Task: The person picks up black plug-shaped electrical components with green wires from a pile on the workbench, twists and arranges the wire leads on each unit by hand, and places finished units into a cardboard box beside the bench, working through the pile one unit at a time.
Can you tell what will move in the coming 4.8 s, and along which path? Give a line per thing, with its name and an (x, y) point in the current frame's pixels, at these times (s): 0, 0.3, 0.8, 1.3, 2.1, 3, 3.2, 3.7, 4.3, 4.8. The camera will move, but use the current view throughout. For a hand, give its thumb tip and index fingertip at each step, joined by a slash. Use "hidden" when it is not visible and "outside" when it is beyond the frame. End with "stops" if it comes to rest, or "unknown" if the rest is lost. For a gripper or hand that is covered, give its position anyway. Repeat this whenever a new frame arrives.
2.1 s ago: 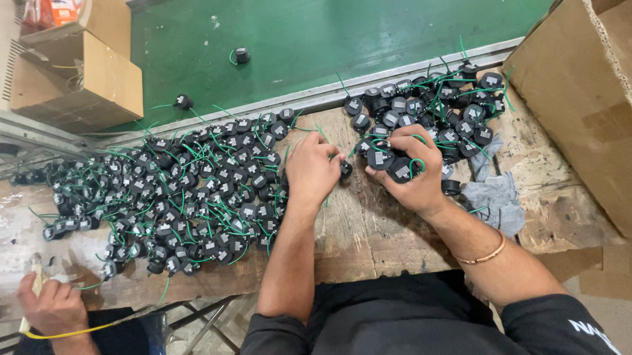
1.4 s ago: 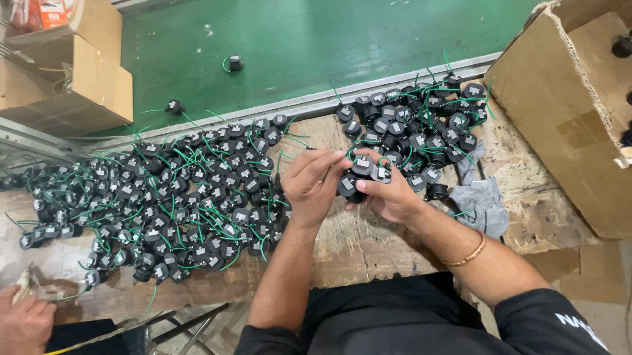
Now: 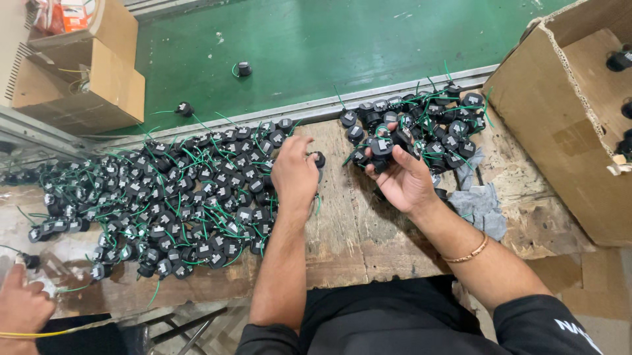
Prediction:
handful of black components with green wires: (387, 150) (387, 150) (384, 144) (376, 156) (388, 160) (383, 156) (386, 149) (378, 149) (360, 174) (379, 157)
black component with green wire: (318, 159) (319, 161) (338, 151) (362, 169) (365, 165) hidden hidden hidden hidden hidden
black component with green wire: hidden hidden hidden hidden hidden hidden hidden (322, 162) (357, 155) (362, 162)
left hand: (315, 155)/(310, 140) (311, 156)/(308, 147) (331, 155)/(323, 150) (339, 155)/(323, 137) (355, 166)/(351, 160) (311, 164)/(303, 158) (306, 167)/(296, 168) (315, 161)/(316, 155) (330, 155)/(335, 145) (342, 166)/(348, 156)
right hand: (399, 148)/(394, 127) (401, 147)/(394, 127) (396, 150)/(391, 126) (372, 172)/(376, 136) (369, 173)/(391, 143) (393, 163)/(386, 130) (394, 153)/(390, 121) (397, 148)/(386, 122) (364, 184)/(356, 140) (364, 176)/(381, 122)

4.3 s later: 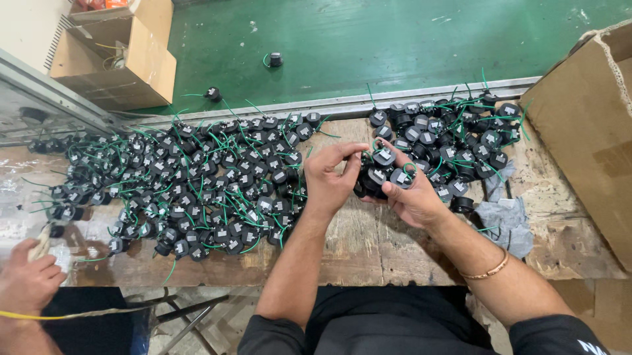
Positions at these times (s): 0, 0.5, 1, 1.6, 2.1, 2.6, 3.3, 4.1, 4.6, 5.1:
handful of black components with green wires: (383, 176) (405, 160) (400, 166) (555, 100) hidden hidden hidden hidden hidden hidden
black component with green wire: (383, 156) (388, 163) (382, 173) hidden hidden hidden hidden hidden hidden hidden
large pile of black components with green wires: (196, 184) (196, 184) (196, 184) (196, 184) (196, 184) (207, 183) (226, 177) (247, 168) (242, 170) (261, 170)
left hand: (356, 153)/(363, 143) (369, 165)/(376, 155) (380, 163)/(369, 156) (371, 151)/(364, 138) (377, 151)/(373, 139) (242, 239)/(200, 216) (297, 227)/(261, 178) (243, 200)/(223, 179) (204, 187)/(162, 170) (305, 204)/(275, 179)
right hand: (388, 185)/(381, 141) (389, 177)/(410, 125) (376, 189)/(403, 133) (578, 121)/(562, 75) (611, 104)/(600, 80) (440, 152)/(441, 133) (353, 291)/(323, 283) (359, 275)/(335, 266) (351, 286)/(338, 278) (343, 298)/(325, 290)

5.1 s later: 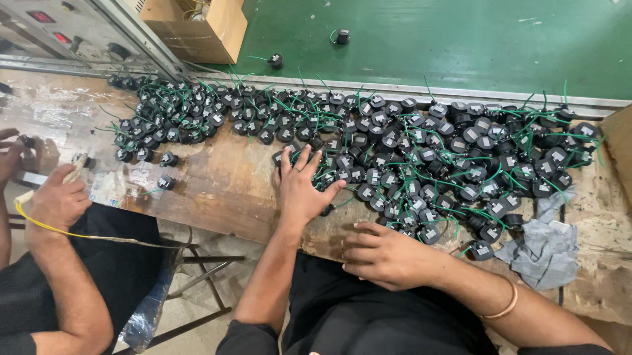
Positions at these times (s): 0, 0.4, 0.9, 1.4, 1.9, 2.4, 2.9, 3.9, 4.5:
large pile of black components with green wires: (306, 143) (304, 144) (304, 141) (304, 145) (311, 157) (308, 157) (300, 158) (303, 157) (294, 159)
left hand: (341, 184)/(318, 154) (299, 164)/(281, 135) (207, 69)/(177, 58) (237, 115)/(218, 86) (293, 151)/(280, 124) (187, 145)/(154, 143) (243, 151)/(234, 134) (272, 132)/(257, 104) (289, 214)/(280, 201)
right hand: (362, 280)/(346, 268) (368, 277)/(349, 260) (376, 279)/(353, 260) (374, 280)/(351, 259) (374, 276)/(351, 257) (374, 278)/(351, 258) (375, 277)/(352, 258) (374, 281)/(349, 260) (367, 269)/(353, 259)

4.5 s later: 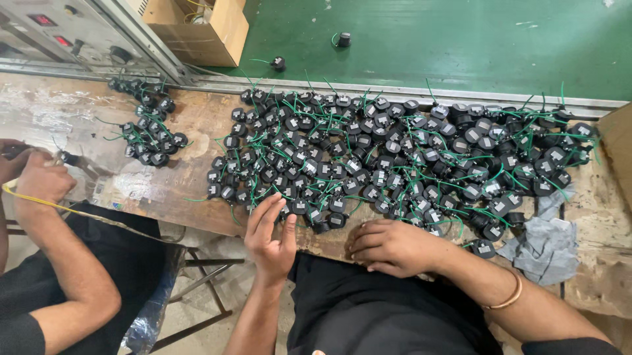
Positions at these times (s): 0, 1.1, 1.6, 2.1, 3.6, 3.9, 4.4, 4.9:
handful of black components with green wires: hidden (415, 197) (408, 199) (439, 174) (421, 183) (422, 174) (423, 183) (442, 177)
black component with green wire: hidden hidden hidden hidden (388, 151) (381, 152) (423, 177) (435, 171)
left hand: (292, 215)/(283, 202) (413, 179)/(418, 171) (410, 188)/(400, 184) (394, 171)/(394, 166) (389, 154)/(385, 140) (375, 161)/(373, 154) (426, 161)/(434, 154) (435, 169)/(435, 160)
right hand: (370, 270)/(356, 260) (404, 207)/(408, 177) (400, 203)/(404, 181) (427, 173)/(432, 148) (403, 190)/(421, 169) (408, 182)/(414, 150) (404, 189)/(417, 156) (418, 176)/(431, 160)

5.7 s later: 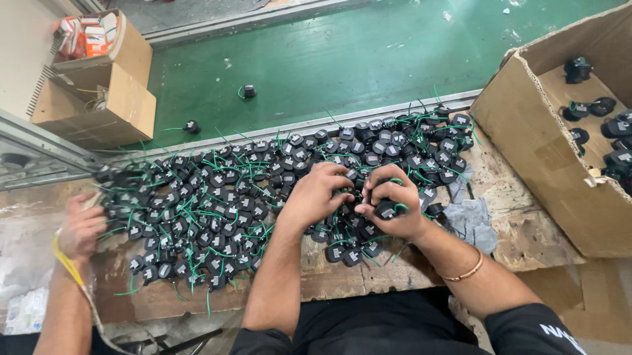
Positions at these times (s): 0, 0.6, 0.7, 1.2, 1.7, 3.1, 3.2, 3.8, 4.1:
handful of black components with green wires: (386, 208) (398, 197) (397, 189) (379, 193) (375, 195) (395, 166) (396, 166) (396, 166) (370, 185)
black component with green wire: hidden (349, 174) (337, 162) (359, 184) (355, 187) hidden hidden hidden hidden
black component with green wire: hidden hidden hidden hidden hidden (337, 162) (337, 162) (337, 161) (369, 172)
left hand: (349, 197)/(348, 185) (329, 173)/(336, 166) (323, 169)/(328, 160) (346, 182)/(352, 175) (358, 179)/(344, 174) (328, 167)/(326, 167) (328, 171)/(329, 167) (324, 164)/(327, 158) (346, 170)/(349, 163)
right hand: (357, 206)/(378, 201) (368, 190)/(381, 179) (366, 188)/(376, 162) (350, 203)/(356, 172) (353, 201)/(363, 173) (393, 165)/(394, 143) (393, 164)/(394, 142) (392, 164)/(392, 142) (370, 183)/(364, 159)

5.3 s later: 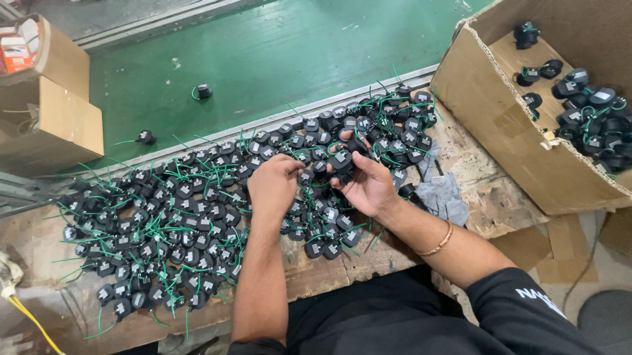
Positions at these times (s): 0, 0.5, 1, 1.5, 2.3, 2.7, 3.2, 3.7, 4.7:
handful of black components with green wires: (347, 159) (331, 174) (344, 163) (345, 157) (326, 175) (329, 176) (334, 189) (339, 184) (352, 171)
black component with green wire: (305, 177) (318, 163) (323, 164) hidden hidden hidden hidden hidden hidden
black component with green wire: hidden hidden hidden hidden (329, 158) (328, 159) (323, 170) (328, 167) (337, 181)
left hand: (297, 169)/(302, 164) (303, 160)/(303, 152) (312, 175)/(301, 171) (302, 167)/(297, 151) (290, 157)/(293, 152) (304, 163)/(306, 156) (310, 176)/(309, 172) (317, 161)/(311, 155) (340, 173)/(319, 169)
right hand: (359, 155)/(348, 135) (334, 180)/(329, 145) (327, 182)/(340, 144) (354, 152)/(345, 130) (330, 186)/(328, 141) (334, 182)/(322, 143) (344, 176)/(315, 155) (342, 185)/(322, 148) (352, 177)/(340, 135)

